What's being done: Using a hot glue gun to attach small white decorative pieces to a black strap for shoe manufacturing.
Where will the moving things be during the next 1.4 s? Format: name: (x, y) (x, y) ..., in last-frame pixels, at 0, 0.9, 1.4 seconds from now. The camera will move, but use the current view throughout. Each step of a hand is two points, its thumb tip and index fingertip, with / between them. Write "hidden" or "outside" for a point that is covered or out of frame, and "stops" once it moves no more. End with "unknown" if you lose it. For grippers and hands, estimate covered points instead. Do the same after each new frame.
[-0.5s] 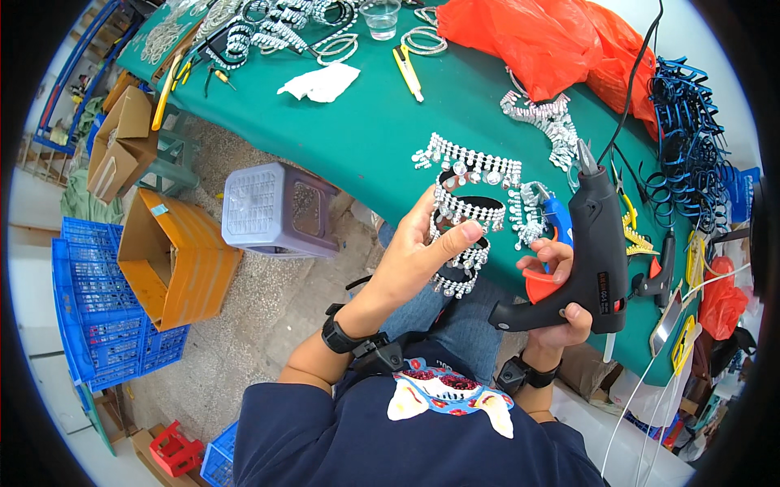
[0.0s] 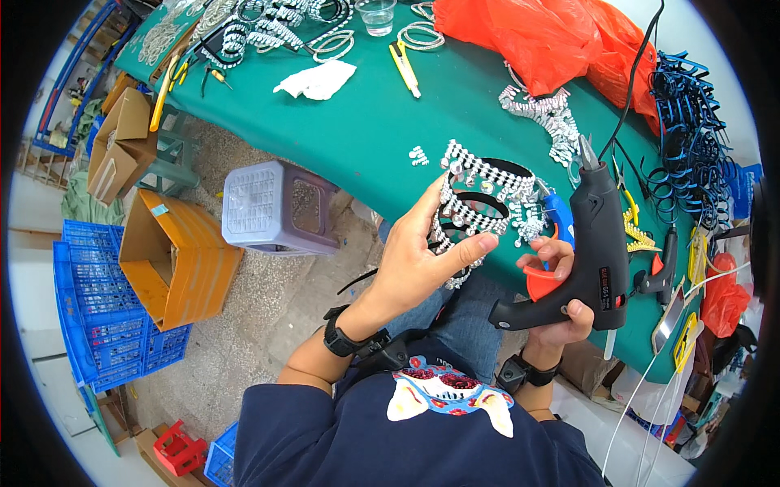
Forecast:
black coiled strap with white beaded trim: (478, 207) (398, 150) (410, 133)
black hot glue gun with red trigger: (595, 250) (591, 239) (485, 315)
left hand: (492, 240)/(467, 176) (361, 118)/(433, 119) (348, 103)/(430, 87)
right hand: (574, 307)/(556, 273) (575, 295)/(552, 255) (510, 376)/(457, 333)

